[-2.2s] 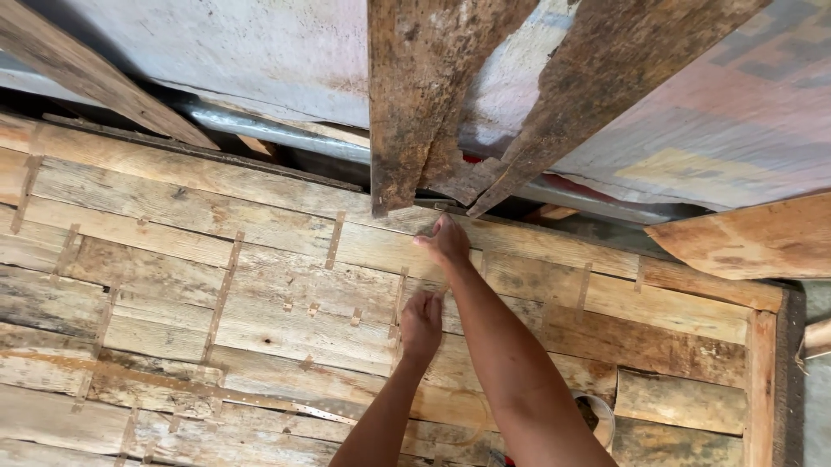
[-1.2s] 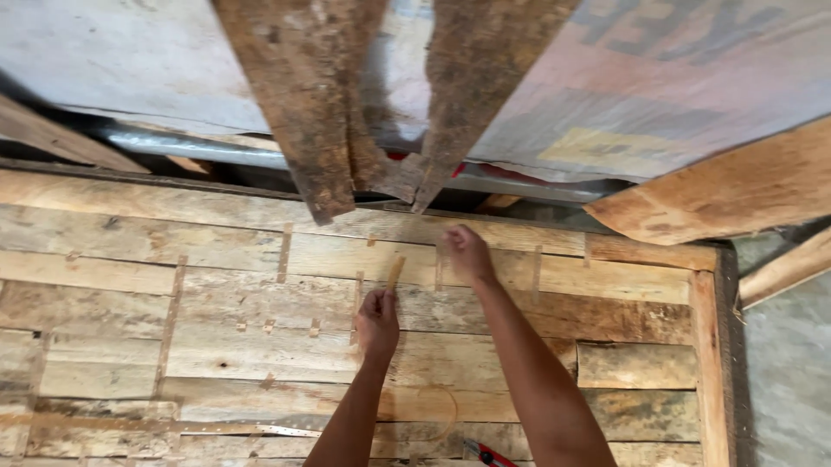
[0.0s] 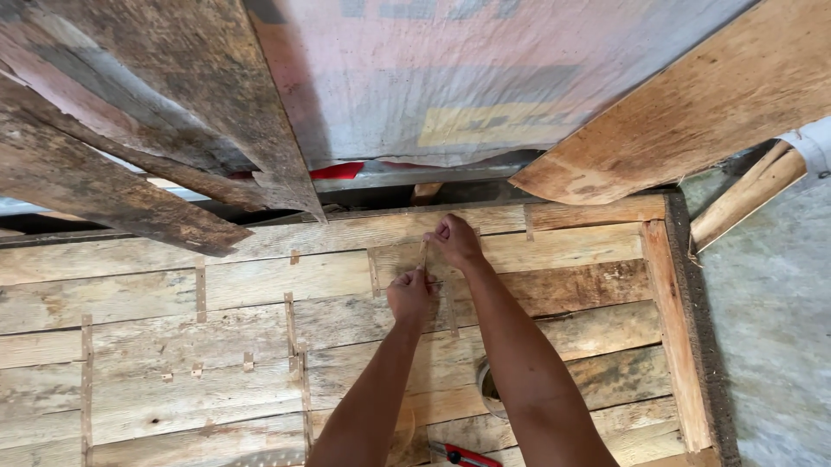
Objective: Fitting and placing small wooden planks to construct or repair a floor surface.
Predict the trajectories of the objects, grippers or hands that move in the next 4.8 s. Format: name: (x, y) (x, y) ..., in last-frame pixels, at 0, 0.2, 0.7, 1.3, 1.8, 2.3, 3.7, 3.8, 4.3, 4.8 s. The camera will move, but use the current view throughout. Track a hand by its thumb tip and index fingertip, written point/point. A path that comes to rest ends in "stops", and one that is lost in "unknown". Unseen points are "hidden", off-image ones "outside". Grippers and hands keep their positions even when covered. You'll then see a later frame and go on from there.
brown paper tape strip: (423, 256) (423, 256) (424, 257) (424, 261) (449, 285) (422, 354) (397, 418) (408, 422) (465, 415) (489, 384)
left hand: (420, 267)/(429, 277) (421, 266)/(430, 277) (421, 266)/(428, 276) (423, 266)/(423, 275) (447, 290)/(445, 284) (425, 300)/(424, 294) (390, 428)/(388, 421) (403, 434)/(402, 425) (456, 421)/(451, 426) (479, 393)/(474, 395)
right hand: (422, 236)/(440, 234) (423, 236)/(441, 234) (423, 237)/(441, 232) (419, 244)/(440, 229) (420, 246)/(438, 229) (421, 243)/(443, 234) (404, 415)/(404, 400) (419, 415)/(419, 410) (475, 411)/(475, 405) (518, 397)/(539, 362)

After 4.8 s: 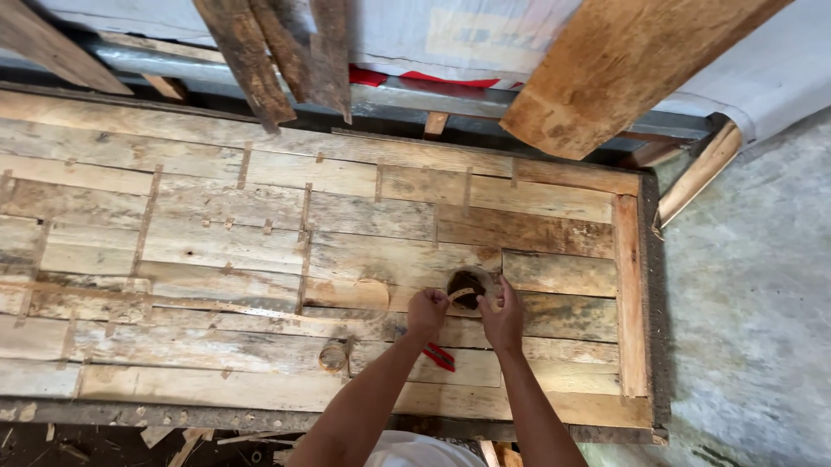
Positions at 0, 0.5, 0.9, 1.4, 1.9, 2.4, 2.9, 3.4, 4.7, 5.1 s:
brown paper tape strip: (458, 293) (456, 289) (451, 290) (383, 267) (372, 246) (368, 243) (370, 245) (368, 247) (332, 260) (325, 272)
left hand: (448, 299)/(444, 301) (456, 287)/(441, 288) (451, 294)/(440, 291) (376, 274)/(374, 281) (367, 254)/(370, 263) (365, 249)/(369, 258) (365, 250)/(370, 260) (366, 250)/(370, 259) (322, 267)/(324, 260) (314, 273)/(318, 275)
right hand: (479, 298)/(502, 276) (455, 284)/(490, 269) (458, 283)/(487, 278) (476, 259)/(492, 253) (386, 230)/(387, 230) (371, 229)/(383, 233) (368, 232)/(384, 233) (366, 236)/(386, 232) (367, 237)/(386, 235) (378, 241)/(384, 240)

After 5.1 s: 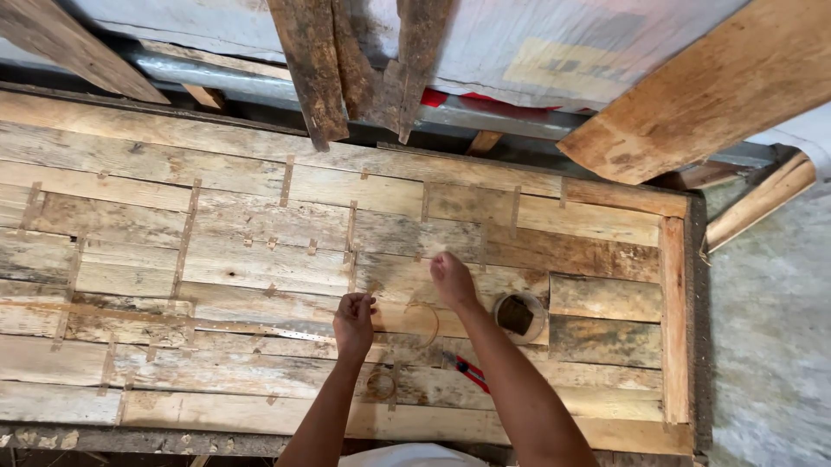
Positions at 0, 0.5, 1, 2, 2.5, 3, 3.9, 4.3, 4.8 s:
brown paper tape strip: (377, 296) (389, 306) (454, 338) (523, 320) (512, 324) (411, 308) (420, 312) stops
clear plastic cup with dark sponge: (518, 315) (518, 315) (518, 315) (525, 315) (518, 312) (520, 315) (520, 315) (518, 316) (506, 281)
left hand: (366, 297)/(369, 298) (384, 316)/(386, 316) (454, 339)/(454, 335) (509, 323)/(508, 312) (516, 326)/(508, 317) (407, 319)/(403, 320) (415, 322)/(412, 325) stops
right hand: (429, 265)/(435, 262) (401, 360)/(401, 355) (464, 336)/(465, 336) (517, 318)/(535, 315) (515, 314)/(531, 315) (478, 311)/(479, 306) (466, 291)/(464, 287) (531, 299)/(528, 290) (525, 289)/(530, 282)

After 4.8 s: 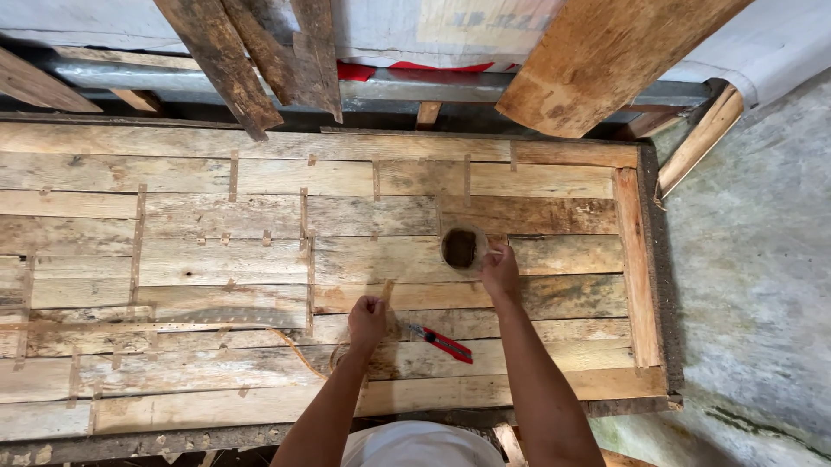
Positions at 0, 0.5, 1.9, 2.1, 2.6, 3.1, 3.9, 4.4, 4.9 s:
brown paper tape strip: (388, 289) (378, 281) (281, 336) stops
red utility knife: (447, 344) (447, 344) (442, 321) (431, 299) (425, 295) (423, 292) (426, 289) (430, 288) (450, 289)
left hand: (381, 300)/(379, 303) (374, 293)/(368, 290) (395, 270)/(399, 270) (398, 271)/(397, 272) (399, 273)/(397, 272) (399, 272)/(399, 274) (398, 275)/(394, 268) stops
right hand: (482, 253)/(487, 246) (431, 277)/(437, 277) (443, 333)/(440, 317) (433, 306)/(427, 286) (431, 301)/(424, 283) (432, 298)/(423, 281) (431, 288)/(424, 276) (431, 286)/(427, 280) (452, 289)/(448, 280)

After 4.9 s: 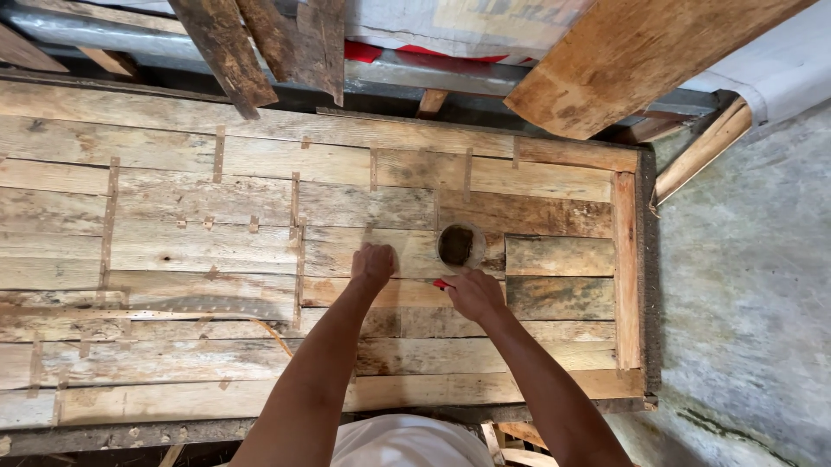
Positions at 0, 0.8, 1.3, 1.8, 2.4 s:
red utility knife: (443, 284) (424, 282) (426, 281) (447, 285) (432, 280)
right hand: (449, 287)/(445, 277) (429, 285)/(423, 274) (432, 282)/(429, 276) (451, 285)/(447, 281) (438, 283)/(432, 274)

